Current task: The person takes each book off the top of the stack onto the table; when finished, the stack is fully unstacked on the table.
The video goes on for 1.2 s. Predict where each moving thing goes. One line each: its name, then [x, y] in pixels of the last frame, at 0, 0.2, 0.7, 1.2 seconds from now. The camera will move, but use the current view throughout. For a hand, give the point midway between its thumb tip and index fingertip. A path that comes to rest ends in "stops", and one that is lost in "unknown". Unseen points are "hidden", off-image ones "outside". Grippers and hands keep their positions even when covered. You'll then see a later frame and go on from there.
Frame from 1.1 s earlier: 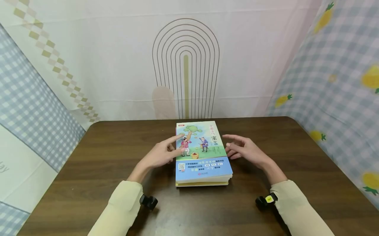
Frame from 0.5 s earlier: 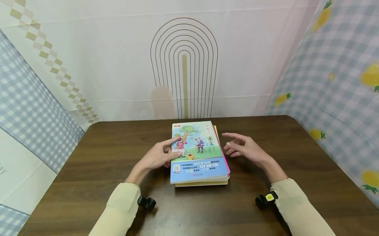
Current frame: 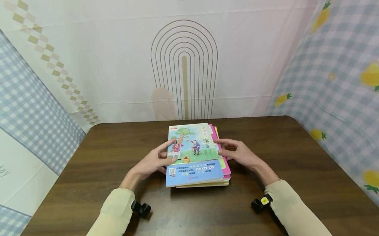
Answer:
green and blue illustrated book: [192, 153] [189, 153] [186, 152] [180, 150]
left hand: [177, 149] [176, 148] [173, 149] [167, 146]

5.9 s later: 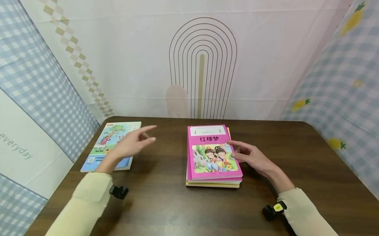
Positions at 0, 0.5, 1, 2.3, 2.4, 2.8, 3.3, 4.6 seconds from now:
pink book with two cartoon children: [211, 151] [211, 151] [211, 151] [201, 152] [199, 153] [195, 149] [189, 143] [161, 138]
left hand: [157, 133] [196, 143] [199, 148] [188, 150] [187, 149] [183, 145] [177, 140] [149, 134]

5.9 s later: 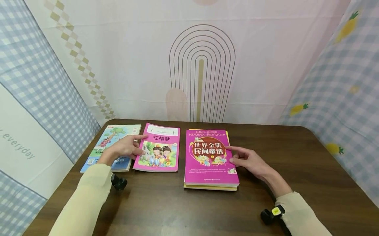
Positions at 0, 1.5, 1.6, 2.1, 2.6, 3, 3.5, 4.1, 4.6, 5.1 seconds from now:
magenta book with red emblem: [210, 155] [212, 157] [214, 157] [221, 161] [222, 162] [223, 161] [229, 156] [252, 144] [264, 150] [258, 157]
left hand: [148, 144] [191, 152] [191, 152] [193, 156] stops
right hand: [229, 153] [229, 152] [230, 152] [237, 156] [238, 156] [240, 155] [245, 149] [270, 140] [281, 144] [274, 151]

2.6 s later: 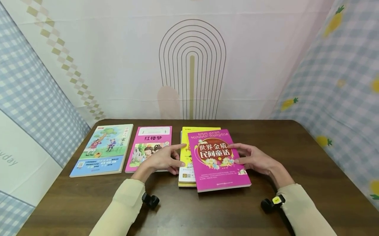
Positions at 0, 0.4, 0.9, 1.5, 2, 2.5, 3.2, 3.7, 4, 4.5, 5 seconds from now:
magenta book with red emblem: [216, 159] [218, 158] [223, 153] [245, 140] [257, 145] [251, 153] [251, 154] [251, 155] [254, 157] stops
yellow book with tiger: [187, 155] [187, 155] [187, 155] [187, 155] [187, 155] [187, 155] [187, 155] [187, 155] [187, 155] [187, 155] [209, 156]
right hand: [232, 152] [233, 151] [238, 145] [262, 135] [273, 139] [266, 145] [265, 149] [263, 144] [236, 145] [221, 149] [224, 149]

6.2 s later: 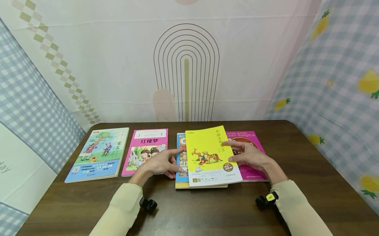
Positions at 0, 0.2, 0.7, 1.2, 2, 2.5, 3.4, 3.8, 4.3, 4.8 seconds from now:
yellow book with tiger: [210, 154] [212, 154] [219, 149] [238, 139] [276, 140] [289, 144] [293, 153] [290, 153] stops
blue book with picture panels: [183, 157] [183, 157] [183, 157] [183, 157] [183, 157] [183, 157] [183, 157] [183, 157] [183, 157] [194, 157]
right hand: [226, 151] [227, 150] [235, 144] [254, 136] [293, 137] [306, 140] [307, 147] [305, 148] [279, 133] [231, 146]

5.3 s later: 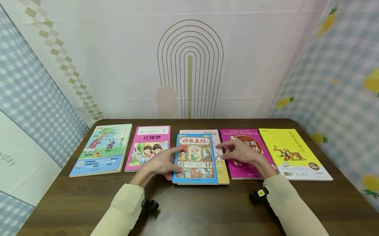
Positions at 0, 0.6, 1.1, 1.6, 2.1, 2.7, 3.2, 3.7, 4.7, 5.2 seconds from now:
blue book with picture panels: [195, 157] [192, 160] [192, 158] [176, 161] [146, 176] [98, 199] [83, 216] [81, 219] [86, 211] [86, 211]
left hand: [187, 158] [183, 160] [182, 157] [165, 160] [130, 178] [76, 200] [56, 216] [56, 223] [67, 199] [148, 161]

